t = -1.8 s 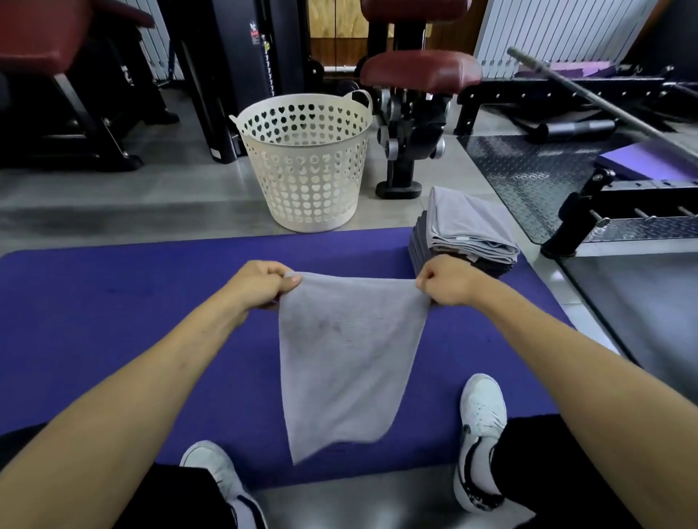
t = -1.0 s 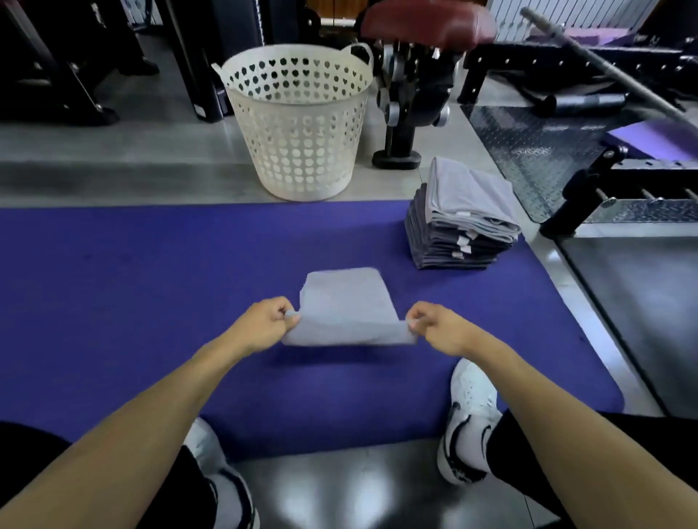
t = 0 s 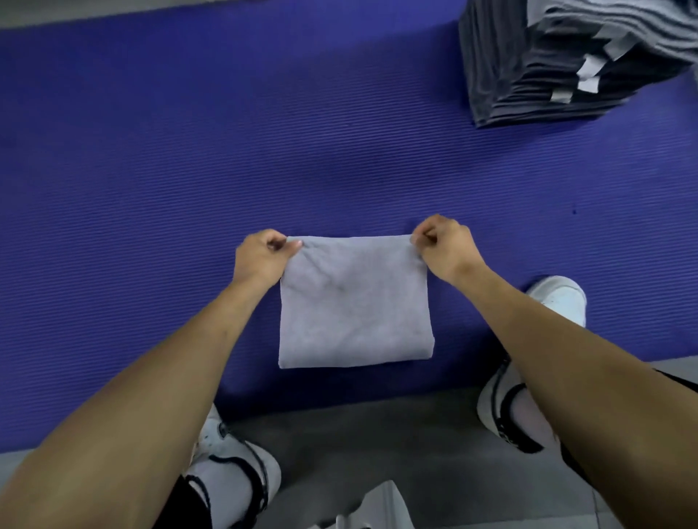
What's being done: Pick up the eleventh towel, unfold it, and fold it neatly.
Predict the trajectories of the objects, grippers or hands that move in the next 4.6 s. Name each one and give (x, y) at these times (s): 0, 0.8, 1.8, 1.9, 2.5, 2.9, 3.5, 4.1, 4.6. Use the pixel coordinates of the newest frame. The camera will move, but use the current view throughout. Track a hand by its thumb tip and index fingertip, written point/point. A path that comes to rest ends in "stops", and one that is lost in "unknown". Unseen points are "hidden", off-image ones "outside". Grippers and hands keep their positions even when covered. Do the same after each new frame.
light grey towel: (356, 301) (355, 301) (484, 247) (564, 256) outside outside outside outside outside
left hand: (300, 240)/(291, 243) (313, 262)/(300, 256) (364, 225)/(395, 210) (415, 218)/(445, 192) outside outside (610, 4)/outside outside outside
right hand: (422, 235)/(417, 239) (399, 245)/(401, 250) (598, 230)/(585, 235) outside outside outside (693, 15)/outside outside outside

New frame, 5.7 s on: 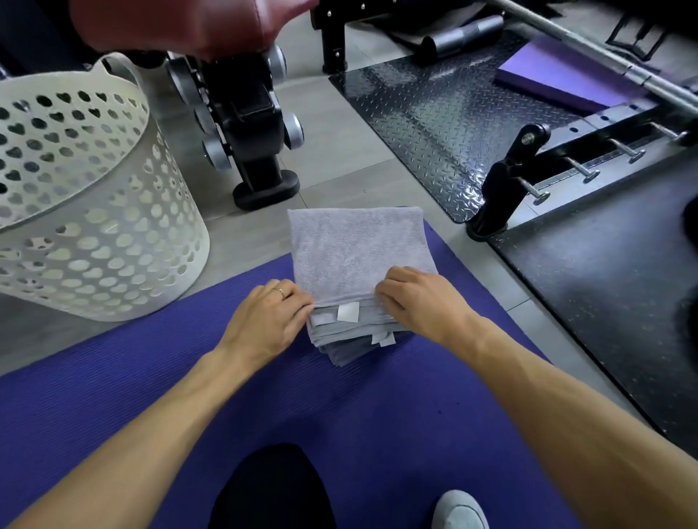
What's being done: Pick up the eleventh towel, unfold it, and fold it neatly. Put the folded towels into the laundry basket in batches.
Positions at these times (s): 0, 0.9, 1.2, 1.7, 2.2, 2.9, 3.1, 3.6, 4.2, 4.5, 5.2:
white perforated laundry basket: (87, 194) (87, 194) (87, 194) (89, 206) (117, 268) (104, 272) stops
batch of folded light grey towels: (358, 270) (358, 270) (358, 270) (358, 270) (358, 270) (358, 270) (358, 270) (358, 270) (367, 286) (363, 296) (363, 292)
left hand: (310, 306)/(309, 306) (174, 301)/(187, 300) (5, 293)/(21, 293) (17, 228)/(40, 230) (73, 305)/(87, 323) (294, 285)/(302, 281) (328, 242)/(323, 215) (360, 251)/(349, 220) (375, 260)/(374, 234) (361, 274)/(362, 240) (367, 262)/(362, 239)
right hand: (383, 294)/(386, 302) (315, 264)/(289, 264) (136, 222)/(119, 227) (120, 185)/(105, 195) (208, 284)/(187, 283) (410, 280)/(397, 271) (444, 263)/(435, 257) (428, 238)/(423, 222) (399, 260)/(407, 217) (390, 275)/(402, 224) (401, 283)/(413, 234)

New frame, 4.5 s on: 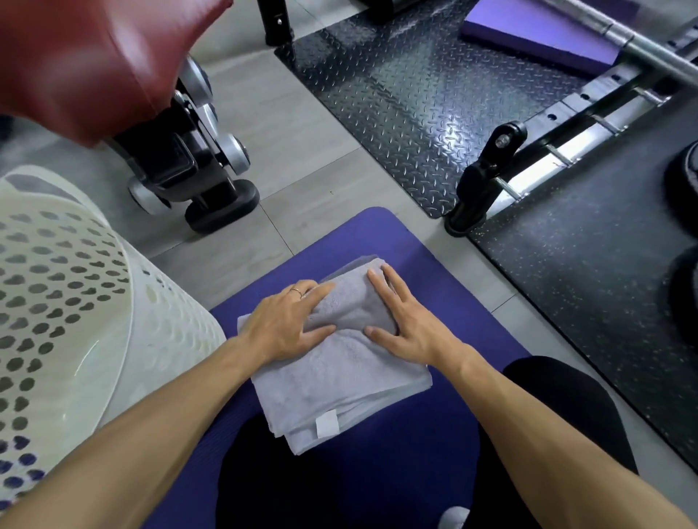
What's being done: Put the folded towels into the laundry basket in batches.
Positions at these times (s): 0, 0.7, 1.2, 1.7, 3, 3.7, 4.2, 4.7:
batch of folded light grey towels: (338, 354) (337, 354) (336, 353) (338, 331) (314, 354) outside (12, 405) (95, 387)
left hand: (334, 324)/(331, 281) (338, 315)/(330, 283) (323, 347)/(343, 298) (322, 313)/(337, 263) (282, 331)/(291, 258) outside outside outside
right hand: (365, 327)/(371, 268) (377, 336)/(385, 278) (372, 338)/(376, 286) (383, 309)/(385, 246) (375, 325)/(388, 231) outside (24, 328)/outside (55, 316)/(50, 310)

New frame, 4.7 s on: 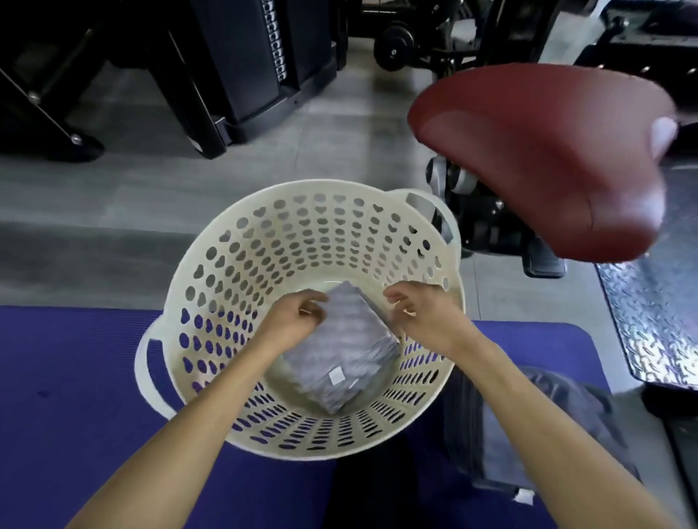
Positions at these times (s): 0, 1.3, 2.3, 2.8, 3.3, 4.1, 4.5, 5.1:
batch of folded dark grey towels: (540, 431) (550, 441) (552, 442) (578, 467) (553, 457) (530, 437) (532, 448) (532, 446)
left hand: (320, 316)/(332, 300) (544, 447)/(547, 442) (530, 426)/(536, 428) (532, 448)/(539, 444) (499, 465)/(481, 462) (551, 417)/(549, 375) (533, 415)/(565, 388) (534, 438)/(554, 400)
right hand: (400, 311)/(392, 301) outside/(633, 528) (575, 480)/(564, 477) (535, 495)/(532, 485) (561, 508)/(554, 504) (575, 460)/(587, 435) (569, 461)/(582, 428) (554, 467)/(574, 424)

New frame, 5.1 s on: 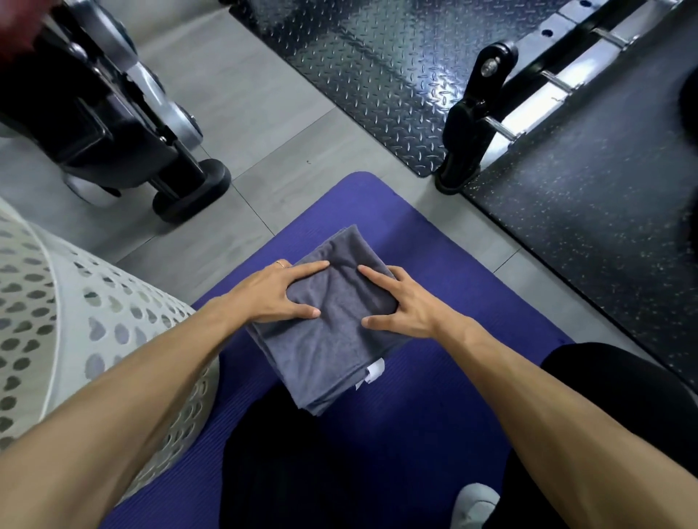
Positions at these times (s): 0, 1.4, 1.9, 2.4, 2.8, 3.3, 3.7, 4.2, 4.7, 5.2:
batch of folded dark grey towels: (330, 320) (351, 365) (337, 360) (331, 351) (286, 323) outside outside (81, 388) (78, 395) (29, 415)
left hand: (323, 312)/(329, 259) (341, 371)/(335, 311) (316, 362)/(320, 301) (309, 356)/(309, 298) (247, 309)/(232, 220) unknown
right hand: (362, 319)/(359, 265) (396, 355)/(376, 302) (368, 330)/(353, 295) (367, 334)/(341, 291) (341, 277)/(297, 214) outside outside (105, 339)/(104, 329) (3, 329)/outside (302, 269)/(278, 263)

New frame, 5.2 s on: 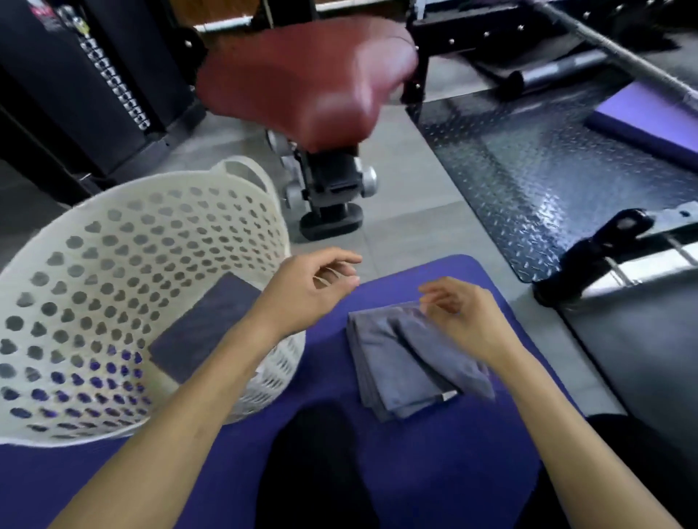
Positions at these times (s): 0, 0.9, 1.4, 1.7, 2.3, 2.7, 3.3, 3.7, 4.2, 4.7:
batch of folded dark grey towels: (409, 358) (415, 352) (410, 350) (408, 351) (409, 355) (405, 357) (398, 356) (400, 367) (392, 365) (388, 363)
left hand: (354, 282)/(362, 265) (430, 298)/(427, 297) (421, 321)/(416, 290) (402, 347)/(419, 301) (402, 339)/(414, 302) (402, 339)/(416, 302) (394, 344)/(404, 300) (396, 356)/(409, 315) (381, 355)/(391, 316) (382, 352)/(388, 310)
right hand: (432, 309)/(420, 298) (482, 333)/(478, 333) (462, 341)/(472, 322) (438, 361)/(458, 315) (444, 355)/(448, 321) (438, 360)/(445, 322) (440, 365)/(439, 322) (443, 372)/(437, 337) (425, 359)/(421, 328) (422, 354)/(419, 323)

